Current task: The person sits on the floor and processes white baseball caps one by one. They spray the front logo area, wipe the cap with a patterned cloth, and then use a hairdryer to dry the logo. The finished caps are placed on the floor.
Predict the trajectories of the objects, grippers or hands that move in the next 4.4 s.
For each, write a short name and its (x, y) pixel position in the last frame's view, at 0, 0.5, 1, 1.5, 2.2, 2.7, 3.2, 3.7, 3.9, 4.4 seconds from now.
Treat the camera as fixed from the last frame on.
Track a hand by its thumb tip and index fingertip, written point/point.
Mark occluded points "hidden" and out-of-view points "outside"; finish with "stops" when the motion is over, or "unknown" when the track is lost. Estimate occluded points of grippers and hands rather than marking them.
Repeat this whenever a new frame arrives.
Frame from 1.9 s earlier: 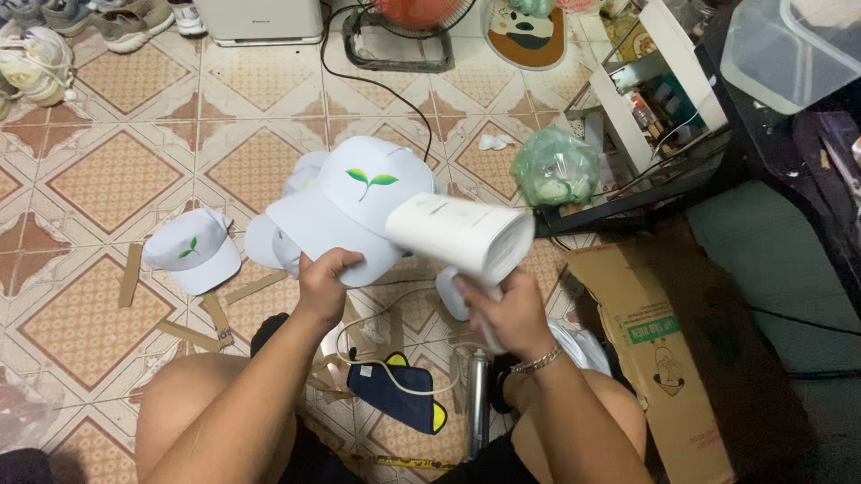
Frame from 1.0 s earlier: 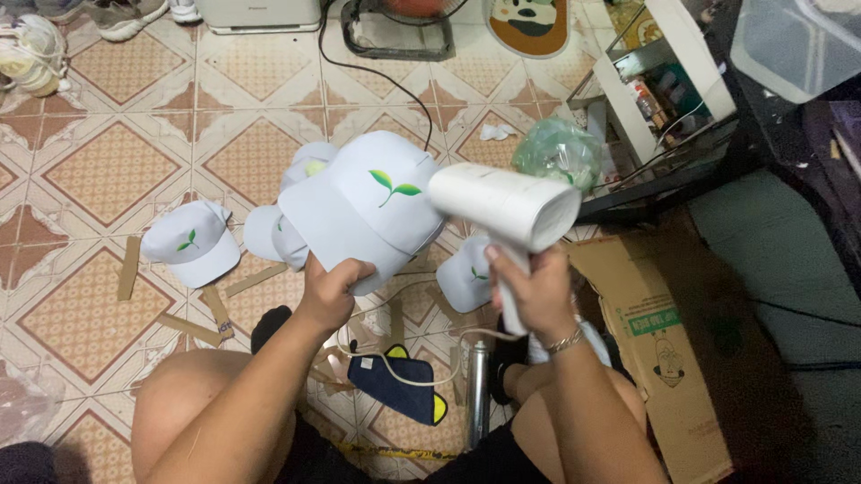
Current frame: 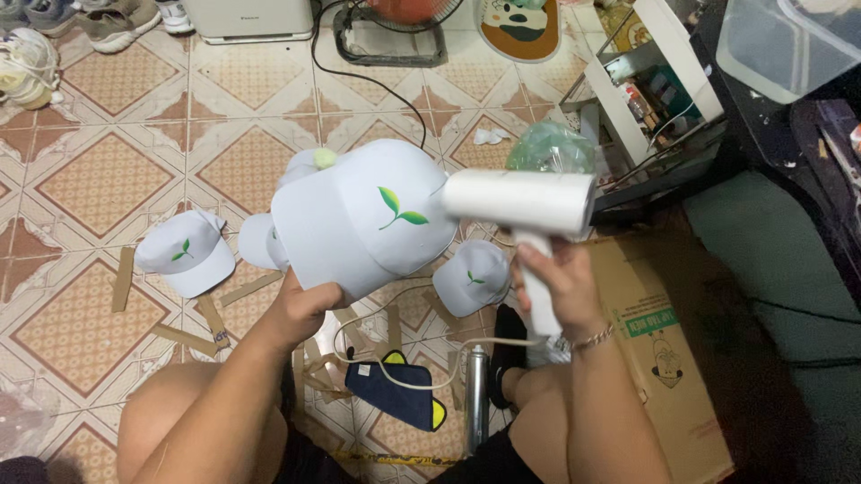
white cap with green sprout logo: (363, 218) (381, 214) (398, 223) (395, 226) (394, 248) (387, 252) (399, 265) (395, 256) (395, 255) (389, 244)
white handheld dryer: (519, 208) (513, 220) (485, 226) (487, 216) (477, 222) (457, 266) (471, 233) (478, 213) (484, 214) (487, 220)
striped watermelon plush toy: (324, 159) (353, 137) (364, 170) (365, 171) (373, 188) (378, 199) (383, 209) (388, 195) (386, 193) (369, 179)
brown patterned cloth: hidden hidden (342, 209) (341, 212) (347, 222) (351, 229) (354, 240) (356, 225) (352, 224) (334, 217)
left hand: (333, 295)/(348, 283) (341, 297)/(357, 250) (348, 303)/(388, 251) (345, 305)/(388, 251) (342, 312)/(387, 265) (343, 317)/(386, 272) (336, 325)/(385, 280) (342, 317)/(383, 278) (343, 318)/(382, 275) (345, 312)/(374, 272)
right hand: (513, 252)/(509, 236) (513, 260)/(511, 243) (486, 265)/(487, 259) (485, 268)/(486, 260) (488, 275)/(488, 263) (493, 294)/(488, 276) (493, 283)/(490, 267) (499, 268)/(496, 251) (504, 266)/(499, 253) (511, 265)/(508, 251)

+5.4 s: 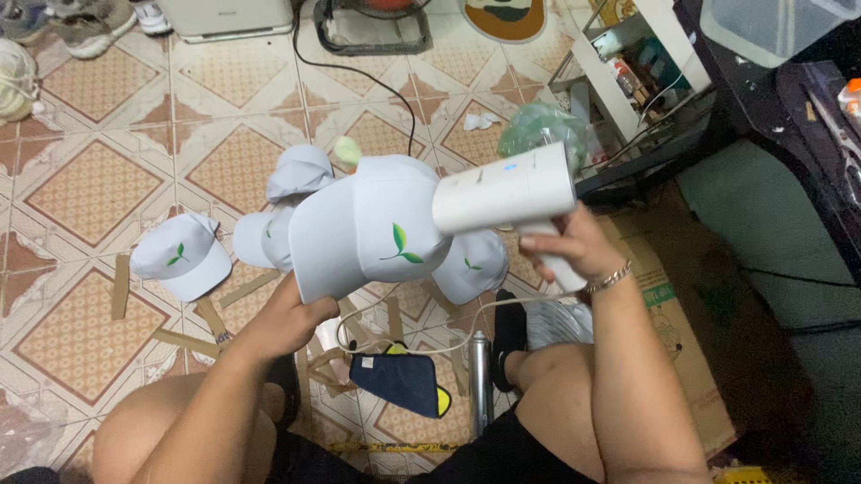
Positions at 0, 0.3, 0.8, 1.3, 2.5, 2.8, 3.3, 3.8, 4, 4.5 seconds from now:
white cap with green sprout logo: (370, 226) (368, 221) (353, 216) (344, 211) (325, 194) (318, 191) (324, 191) (332, 178) (339, 183) (338, 202)
white handheld dryer: (507, 196) (510, 187) (489, 199) (448, 221) (447, 217) (451, 215) (441, 234) (506, 189) (537, 182) (471, 220)
striped watermelon plush toy: (347, 152) (344, 146) (314, 172) (275, 209) (238, 198) (240, 196) hidden hidden hidden hidden
left hand: (332, 307)/(343, 269) (333, 308)/(339, 268) (351, 287)/(353, 257) (389, 275)/(379, 253) (389, 269)/(386, 259) (379, 282)/(378, 283) (354, 283)/(346, 267) (300, 247)/(304, 195) (259, 225)/(290, 191) (294, 248)/(312, 213)
right hand: (529, 237)/(529, 198) (526, 236)/(526, 201) (498, 246)/(499, 236) (438, 266)/(441, 262) (429, 270)/(431, 265) (435, 266)/(436, 263) (442, 272)/(445, 268) (489, 242)/(492, 236) (518, 227)/(517, 224) (463, 269)/(465, 260)

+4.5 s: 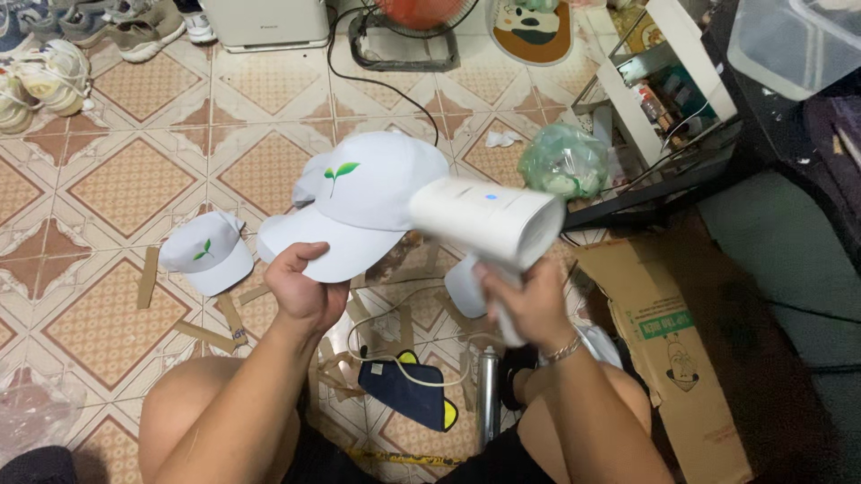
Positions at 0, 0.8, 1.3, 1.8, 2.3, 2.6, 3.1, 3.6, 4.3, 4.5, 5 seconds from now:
white cap with green sprout logo: (359, 202) (354, 203) (441, 210) (454, 216) (405, 178) (412, 188) (418, 182) (414, 215) (400, 226) (391, 229) (376, 227)
white handheld dryer: (487, 226) (451, 250) (559, 182) (568, 189) (476, 235) (488, 226) (472, 239) (512, 205) (519, 212) (509, 219) (521, 209)
striped watermelon plush toy: hidden hidden (371, 161) (380, 218) (366, 167) (376, 178) (379, 181) (383, 188) (359, 195) (345, 194) (304, 192)
brown patterned cloth: hidden hidden (377, 216) (354, 216) (329, 216) (341, 224) (342, 225) (356, 226) (344, 230) (333, 231) hidden
left hand: (315, 243)/(334, 212) (323, 255)/(334, 225) (424, 329)/(427, 301) (418, 292)/(422, 267) (388, 254)/(374, 245) (395, 261)/(385, 251) (394, 265)/(389, 250) (392, 271)/(384, 263) (364, 265)/(362, 277) (351, 261)/(352, 272) (312, 252)/(335, 251)
right hand: (477, 273)/(479, 265) (459, 285)/(468, 266) (557, 216)/(515, 197) (553, 222)/(528, 210) (481, 273)/(482, 263) (478, 263)/(481, 254) (479, 270)/(485, 256) (505, 245)/(500, 246) (521, 247)/(518, 250) (519, 251)/(513, 243) (531, 244)/(515, 238)

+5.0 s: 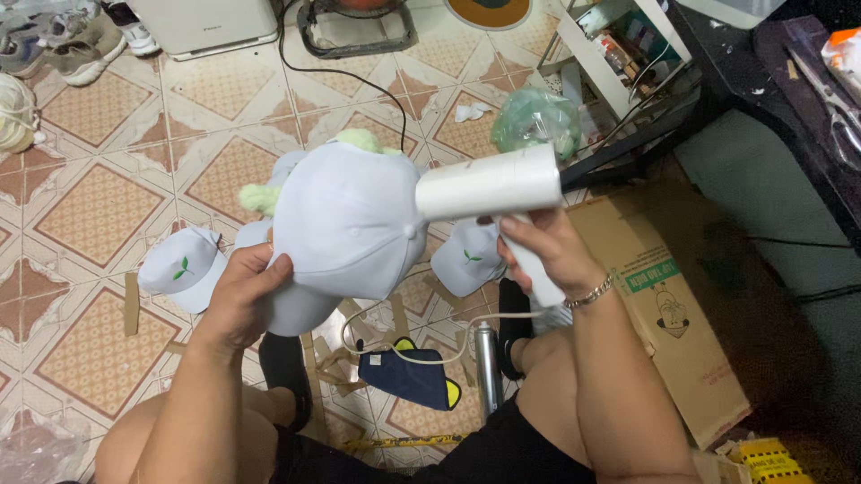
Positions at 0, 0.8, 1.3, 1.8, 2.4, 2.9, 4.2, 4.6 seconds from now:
white cap with green sprout logo: (347, 226) (344, 231) (336, 234) (338, 231) (325, 220) (252, 224) (372, 250) (423, 481)
white handheld dryer: (491, 190) (494, 190) (490, 200) (482, 194) (454, 208) (411, 247) hidden (418, 305)
striped watermelon plush toy: (266, 199) (263, 202) hidden hidden hidden (195, 265) (306, 263) (311, 465)
brown patterned cloth: hidden hidden hidden hidden hidden hidden (377, 263) (419, 402)
left hand: (283, 260)/(308, 256) (271, 244)/(307, 225) (261, 243)/(301, 224) (269, 242)/(308, 226) (260, 237)/(299, 213) (212, 239)/(248, 220) (386, 303)/(375, 273) outside
right hand: (504, 225)/(489, 219) (501, 227)/(490, 216) (499, 230)/(487, 221) (486, 236)/(479, 225) (451, 246)/(455, 235) (423, 275)/(422, 262) (424, 261)/(424, 254) (481, 460)/(478, 450)

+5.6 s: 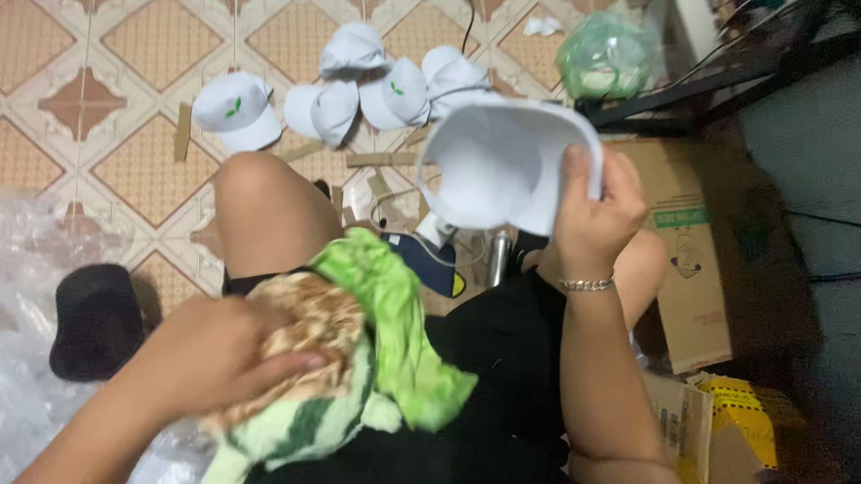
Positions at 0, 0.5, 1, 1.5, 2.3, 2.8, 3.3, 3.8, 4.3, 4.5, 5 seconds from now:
white cap with green sprout logo: (509, 164) (312, 102) (275, 138) (311, 139) (511, 229) (483, 258) (485, 261) (489, 263) (374, 107) (375, 87) (352, 70)
striped watermelon plush toy: (307, 417) (318, 364) stops
brown patterned cloth: (303, 329) (413, 268) stops
bright green cloth: (393, 323) (418, 209) stops
brown cardboard strip: hidden hidden (381, 186) (392, 155) (501, 190) (465, 273) (449, 235) (427, 184) (402, 125) (397, 91) (373, 78)
silver spray can: (496, 258) (496, 258) (496, 258) (496, 258) (496, 258) (496, 258) (496, 258) (496, 258) (496, 258) (496, 258) (510, 211)
left hand: (315, 367)/(287, 336) (368, 175)/(369, 171) (315, 170)/(313, 174) (338, 184)/(325, 180) (434, 255)/(441, 237) (421, 294)/(429, 271) (423, 285)/(434, 255) (433, 271)/(421, 195) (375, 149)/(340, 115) (369, 118)/(336, 90) (353, 109)/(327, 95)
right hand: (573, 146)/(580, 143) (395, 178)/(392, 170) (389, 191)/(390, 191) (400, 156)/(403, 155) (504, 204)/(504, 180) (446, 266)/(451, 251) (455, 271)/(451, 256) (458, 274)/(444, 258) (584, 150)/(573, 141) (503, 197)/(510, 202) (506, 220)/(538, 220)

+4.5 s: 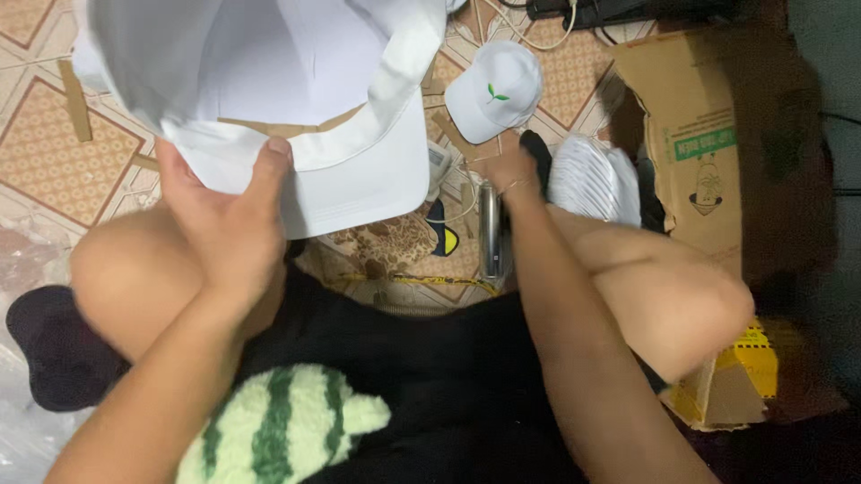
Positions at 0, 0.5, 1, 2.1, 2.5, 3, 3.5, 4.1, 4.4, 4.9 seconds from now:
white cap with green sprout logo: (276, 94) (241, 52) (304, 68) (386, 78) (391, 33) (421, 116) (338, 80) (354, 98) (353, 96) (363, 97)
brown cardboard strip: (303, 125) (268, 112) (322, 115) hidden hidden hidden hidden hidden hidden hidden
silver spray can: (492, 231) (501, 191) (591, 205) (465, 224) (408, 265) (461, 268) (528, 233) (494, 199) (508, 214) (485, 200)
left hand: (278, 149)/(216, 111) (256, 120)/(215, 99) (326, 163)/(190, 95) (341, 169)/(316, 146) (343, 186)/(325, 165) (361, 183)/(343, 136) (322, 162)/(307, 124) (329, 169)/(308, 126) stops
right hand: (488, 155)/(496, 157) (493, 170)/(531, 164) (704, 206)/(761, 24) (425, 212)/(467, 130) (360, 312)/(351, 214) (433, 311)/(474, 127) (510, 206)/(595, 140) (453, 188)/(489, 120) (459, 206)/(494, 148) (453, 204)/(491, 137)

